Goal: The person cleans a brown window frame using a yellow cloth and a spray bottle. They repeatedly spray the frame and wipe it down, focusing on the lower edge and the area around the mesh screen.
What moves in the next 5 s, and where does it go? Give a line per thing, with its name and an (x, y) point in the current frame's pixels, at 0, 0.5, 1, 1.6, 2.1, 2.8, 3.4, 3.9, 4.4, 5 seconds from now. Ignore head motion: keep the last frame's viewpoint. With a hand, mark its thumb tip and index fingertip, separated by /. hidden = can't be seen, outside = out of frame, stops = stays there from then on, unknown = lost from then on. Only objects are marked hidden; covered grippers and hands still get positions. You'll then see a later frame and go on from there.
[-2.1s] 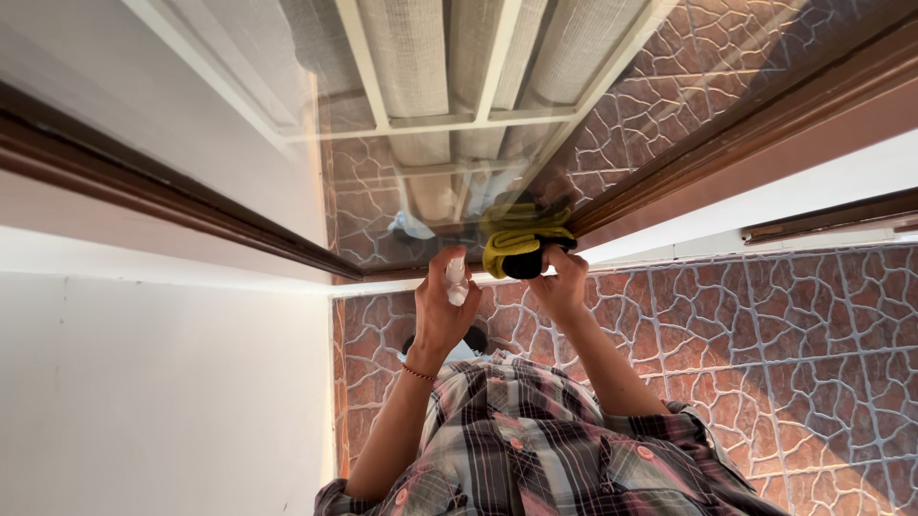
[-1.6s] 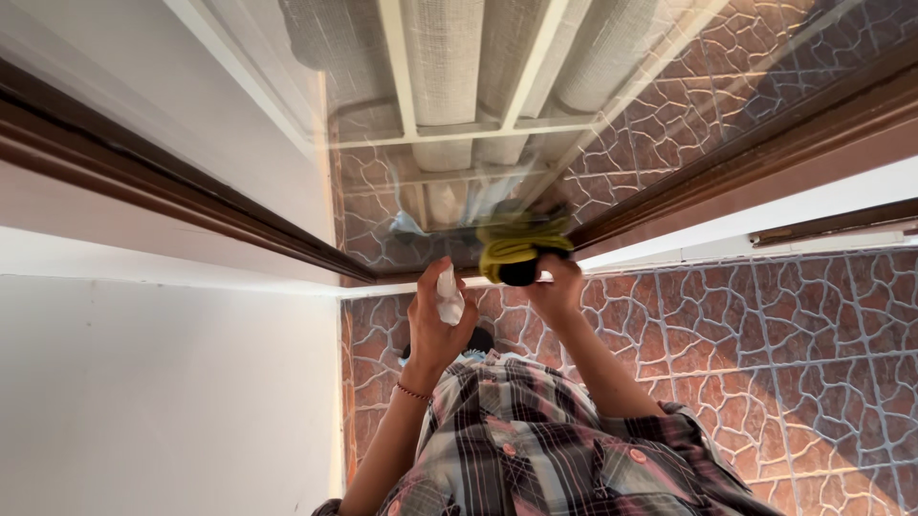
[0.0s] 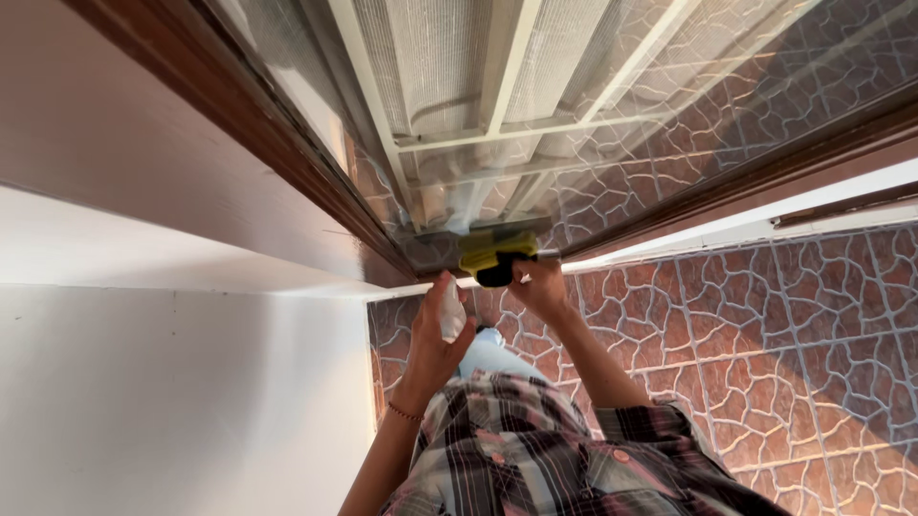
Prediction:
yellow and black cloth: (495, 262) (493, 264) (492, 263) (481, 272) (453, 276) (454, 273) (458, 269) (492, 262) (479, 269) (473, 279)
small clear spray bottle: (450, 311) (447, 308) (438, 314) (435, 331) (433, 335) (423, 339) (438, 335) (449, 331) stops
left hand: (472, 318)/(448, 273) (467, 311)/(441, 268) (460, 320)/(428, 275) (456, 336)/(432, 295) (455, 342)/(434, 298) (446, 342)/(419, 302) (462, 337)/(443, 301) (470, 336)/(453, 297) stops
right hand: (507, 270)/(518, 275) (498, 273)/(512, 281) (493, 267)/(516, 279) (482, 280)/(508, 290) (458, 286)/(475, 289) (463, 284)/(475, 285) (467, 280)/(483, 283) (496, 269)/(517, 281) (487, 277)/(507, 285) (483, 285)/(495, 293)

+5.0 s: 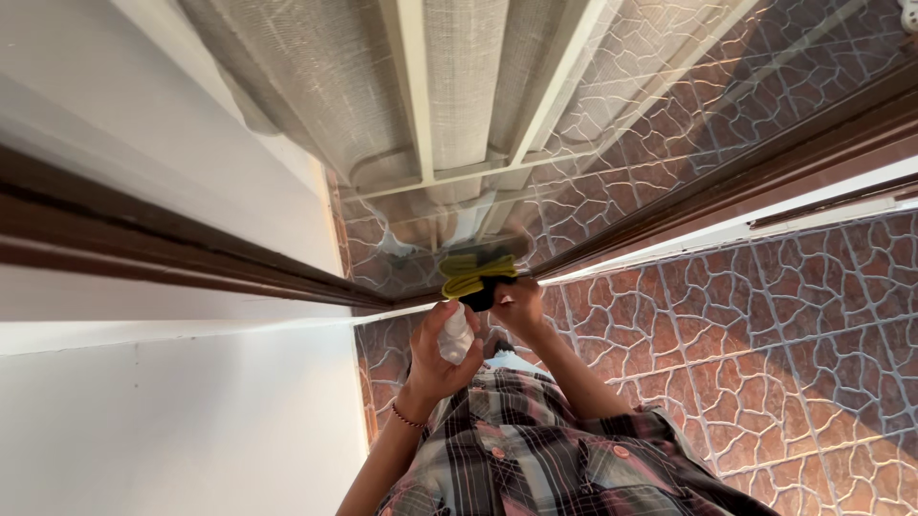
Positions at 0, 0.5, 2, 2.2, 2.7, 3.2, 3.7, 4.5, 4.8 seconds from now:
yellow and black cloth: (476, 287) (489, 286) (506, 274) (518, 266) (511, 275) (512, 269) (499, 274) (496, 269) (490, 277)
small clear spray bottle: (455, 334) (458, 333) (441, 325) (441, 321) (457, 320) (459, 312) (452, 309) (442, 315) (448, 317)
left hand: (478, 337)/(457, 298) (482, 334)/(457, 297) (461, 324)/(436, 289) (462, 324)/(441, 289) (474, 325)/(463, 289) (473, 316)/(462, 279) (467, 311)/(450, 275) (456, 317)/(441, 283) (461, 320)/(449, 282)
right hand: (487, 293)/(500, 300) (494, 286)/(509, 296) (511, 277)/(520, 281) (522, 271)/(530, 271) (510, 279)/(519, 279) (517, 275)/(528, 276) (501, 277)/(515, 280) (497, 277)/(511, 280) (498, 278)/(503, 281)

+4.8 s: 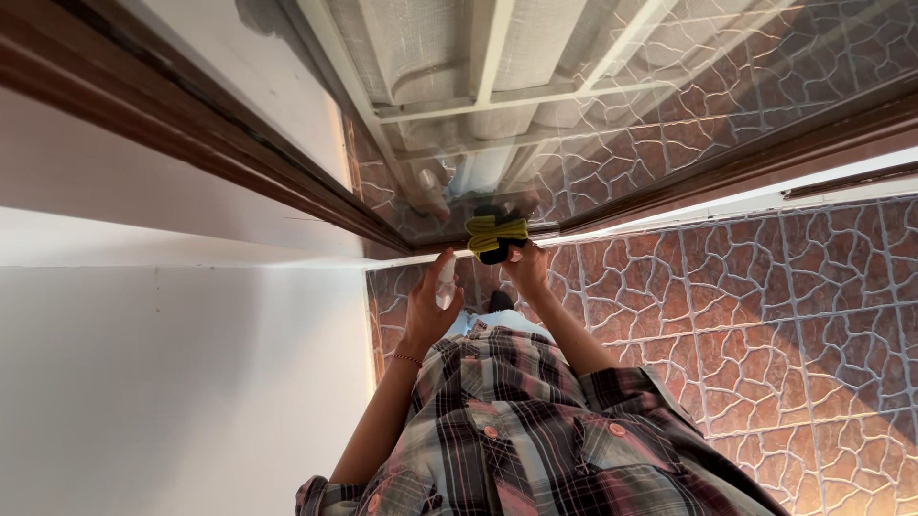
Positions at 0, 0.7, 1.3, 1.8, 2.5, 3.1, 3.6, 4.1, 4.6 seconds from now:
yellow and black cloth: (493, 244) (494, 239) (488, 242) (461, 248) (471, 245) (475, 239) (473, 238) (485, 234) (498, 232)
small clear spray bottle: (446, 284) (450, 282) (441, 289) (426, 303) (424, 313) (424, 310) (431, 301) (429, 287) (432, 283)
left hand: (460, 287)/(449, 247) (465, 287)/(458, 248) (456, 292)/(446, 255) (441, 303)/(430, 270) (441, 309)/(427, 284) (442, 308)/(429, 279) (449, 300)/(438, 271) (449, 287)/(434, 259) (452, 284)/(434, 255)
right hand: (501, 246)/(506, 248) (495, 244)/(503, 243) (491, 249)/(496, 246) (464, 256)/(474, 258) (468, 253)/(490, 258) (478, 246)/(493, 250) (477, 244)/(489, 247) (493, 241)/(505, 248) (503, 238)/(516, 247)

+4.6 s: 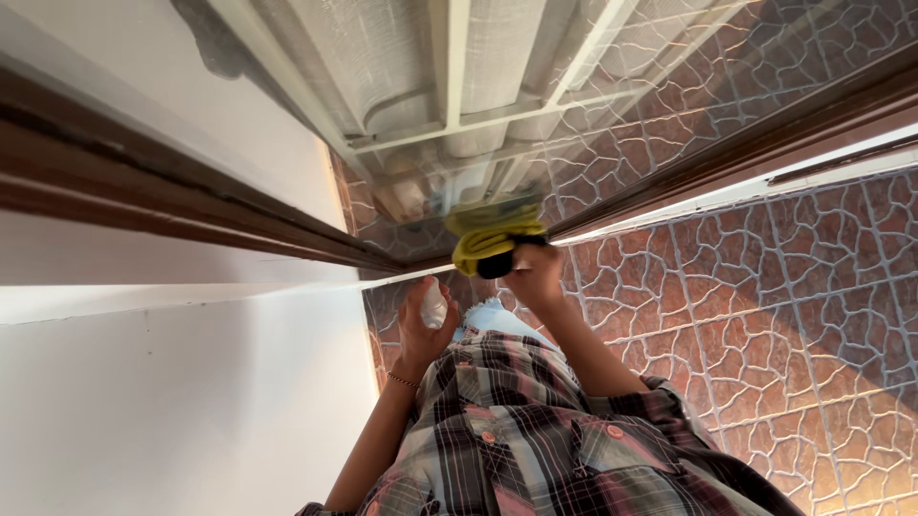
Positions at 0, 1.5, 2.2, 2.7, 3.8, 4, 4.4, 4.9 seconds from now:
yellow and black cloth: (493, 249) (527, 246) (535, 240) (541, 234) (563, 228) (526, 246) (558, 231) (565, 221)
small clear spray bottle: (433, 305) (446, 297) (462, 294) (435, 287) (438, 293) (453, 291) stops
left hand: (453, 304)/(433, 277) (468, 296)/(448, 264) (487, 294)/(465, 259) (467, 287)/(430, 248) (470, 294)/(441, 252) (483, 293)/(457, 249) (479, 298)/(451, 257) (481, 294)/(457, 250)
right hand: (499, 255)/(512, 262) (528, 250)/(542, 245) (540, 246)/(559, 239) (545, 236)/(570, 227) (553, 237)/(599, 225) (527, 247)/(555, 238) (544, 232)/(594, 219) (551, 231)/(605, 214)

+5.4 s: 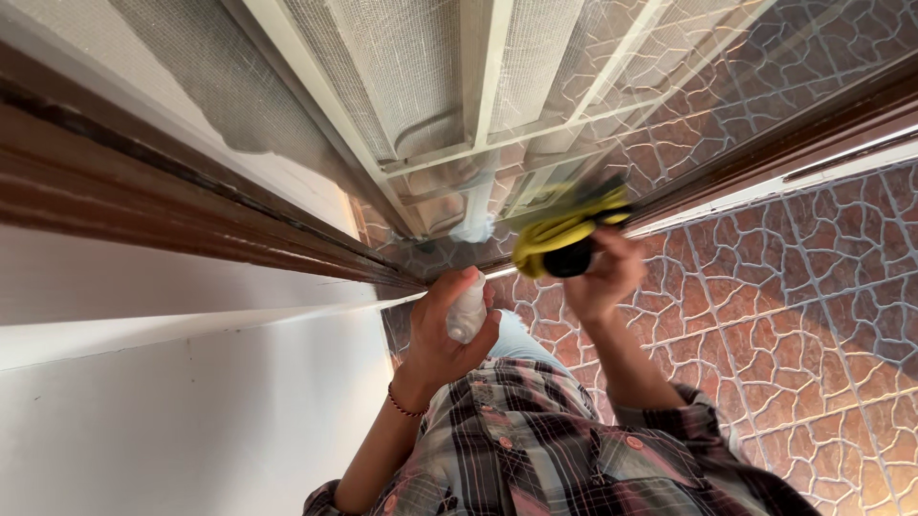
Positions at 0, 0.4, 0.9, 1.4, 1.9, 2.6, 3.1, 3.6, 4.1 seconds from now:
yellow and black cloth: (565, 241) (524, 255) (547, 232) (553, 226) (560, 226) (528, 206) (614, 185) (572, 206) (563, 218)
small clear spray bottle: (466, 308) (462, 304) (462, 313) (454, 315) (448, 318) (452, 328) (459, 331) (436, 310) (403, 315)
left hand: (494, 311)/(476, 269) (496, 305)/(466, 265) (492, 310)/(462, 275) (487, 311)/(457, 274) (483, 314)/(450, 277) (485, 323)/(452, 288) (492, 331)/(460, 292) (474, 308)/(424, 275) (446, 313)/(377, 279)
right hand: (557, 244)/(596, 227) (521, 257)/(557, 244) (545, 239)/(585, 222) (544, 237)/(595, 214) (554, 236)/(596, 221) (527, 229)/(553, 209) (599, 213)/(634, 181) (566, 216)/(593, 191) (558, 232)/(581, 212)

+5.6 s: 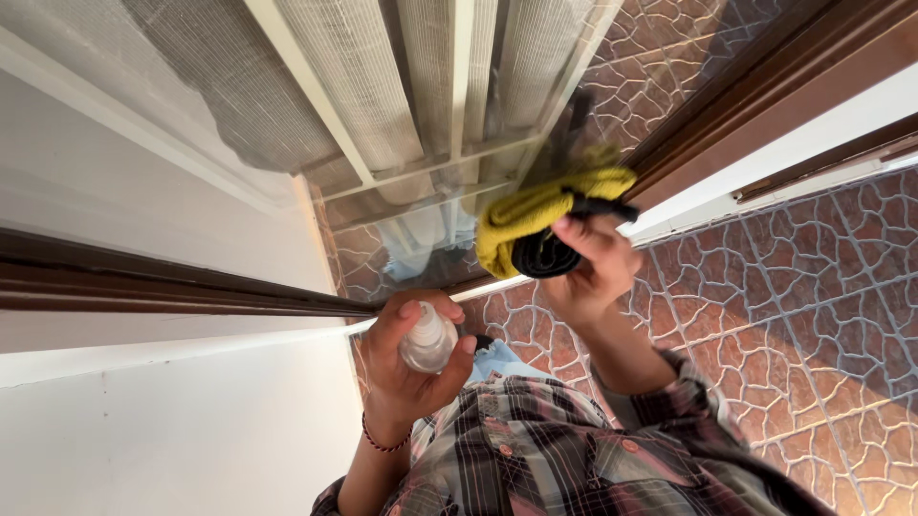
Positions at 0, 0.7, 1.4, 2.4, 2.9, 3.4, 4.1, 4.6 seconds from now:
yellow and black cloth: (545, 224) (568, 220) (572, 212) (635, 134) (698, 76) (755, 98) (796, 69) (776, 106)
small clear spray bottle: (427, 338) (434, 334) (445, 320) (460, 285) (463, 278) (465, 279) (515, 287) (498, 297)
left hand: (468, 335)/(413, 297) (480, 331)/(427, 290) (490, 323)/(434, 279) (514, 277)/(426, 219) (518, 270)/(427, 206) (526, 277)/(441, 214) (567, 283)/(522, 218) (555, 293)/(497, 229)
right hand: (537, 230)/(562, 217) (554, 233)/(577, 215) (567, 221)/(589, 199) (621, 176)/(655, 134) (684, 118)/(758, 69) (737, 139)/(838, 67) (740, 124)/(896, 20) (755, 117)/(847, 66)

